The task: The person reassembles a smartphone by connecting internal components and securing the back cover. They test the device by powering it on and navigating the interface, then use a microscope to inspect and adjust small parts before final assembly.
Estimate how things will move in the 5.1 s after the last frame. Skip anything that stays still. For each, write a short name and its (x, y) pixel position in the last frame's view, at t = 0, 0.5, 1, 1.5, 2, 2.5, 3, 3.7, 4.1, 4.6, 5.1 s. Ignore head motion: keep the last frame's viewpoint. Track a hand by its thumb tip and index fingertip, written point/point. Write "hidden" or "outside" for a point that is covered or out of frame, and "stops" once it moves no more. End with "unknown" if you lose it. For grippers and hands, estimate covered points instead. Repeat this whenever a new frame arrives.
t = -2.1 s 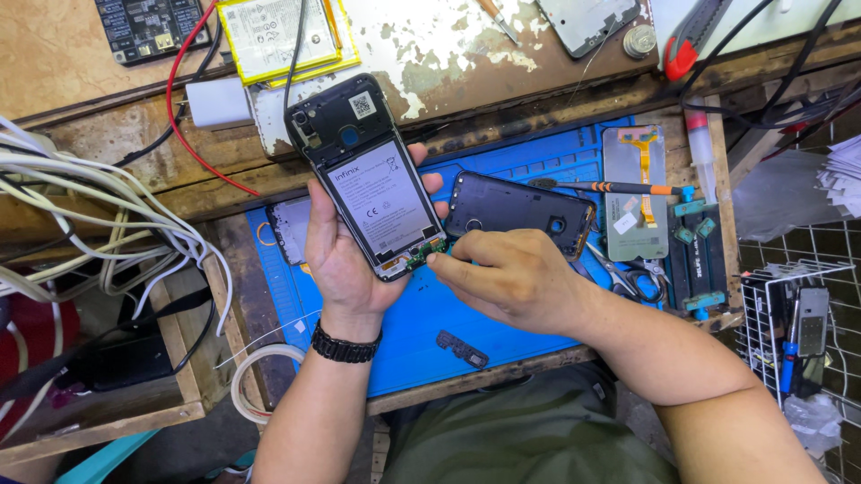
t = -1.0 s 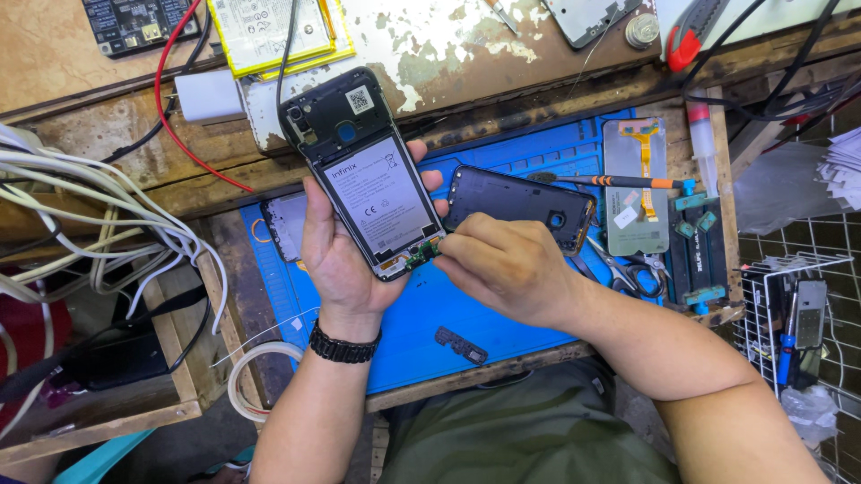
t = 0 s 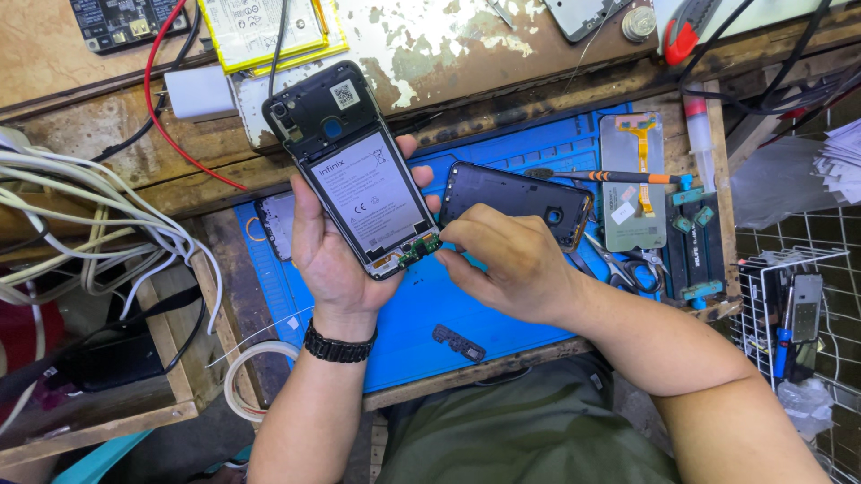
black Infinix smartphone without back cover: (352, 171) (356, 175) (390, 205) (441, 212) (441, 210) (439, 208) (422, 202) (446, 186) (439, 188) (426, 194) (398, 187)
left hand: (287, 179)/(368, 128) (294, 194)/(376, 136) (380, 229)/(393, 160) (480, 262)/(422, 151) (487, 259)/(418, 145) (487, 257)/(413, 143) (475, 240)/(389, 138) (429, 228)/(447, 176) (407, 216)/(442, 180) (371, 212)/(454, 187) (339, 206)/(426, 175)
right hand: (442, 256)/(451, 239) (438, 246)/(446, 232) (457, 245)/(447, 220) (472, 237)/(465, 226) (474, 235)/(473, 230) (474, 232)/(473, 230) (469, 226)/(455, 210) (496, 190)/(466, 178) (473, 240)/(466, 179) (500, 204)/(500, 166) (452, 297)/(429, 274)

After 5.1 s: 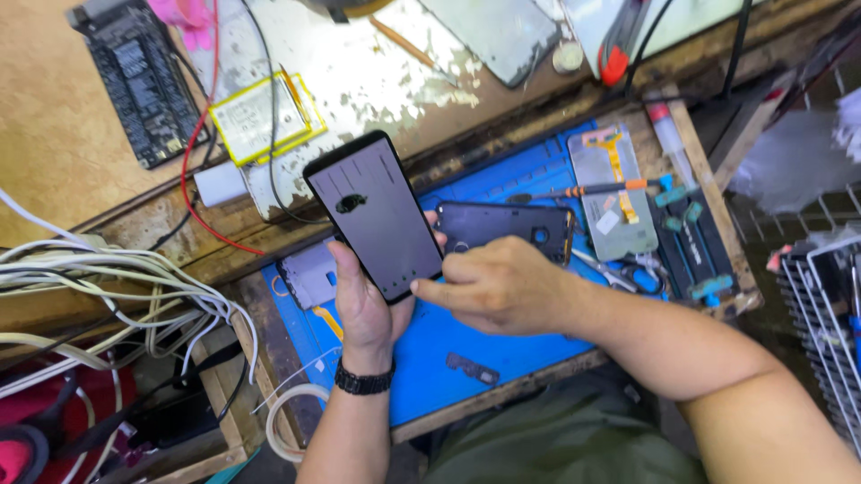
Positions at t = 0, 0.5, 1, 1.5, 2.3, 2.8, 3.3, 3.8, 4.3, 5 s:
black Infinix smartphone without back cover: (375, 218) (375, 223) (386, 218) (389, 223) (400, 223) (395, 223) (386, 221) (381, 220) stops
left hand: (326, 245)/(400, 202) (324, 249)/(402, 208) (338, 248)/(410, 207) (340, 247)/(415, 206) (354, 247)/(411, 211) (349, 248)/(412, 205) (339, 245)/(407, 206) (332, 245)/(398, 204) stops
right hand: (444, 304)/(415, 288) (449, 307)/(414, 287) (451, 289)/(412, 269) (455, 285)/(410, 260) (457, 275)/(415, 239) (455, 273)/(415, 242) (457, 271)/(416, 242) stops

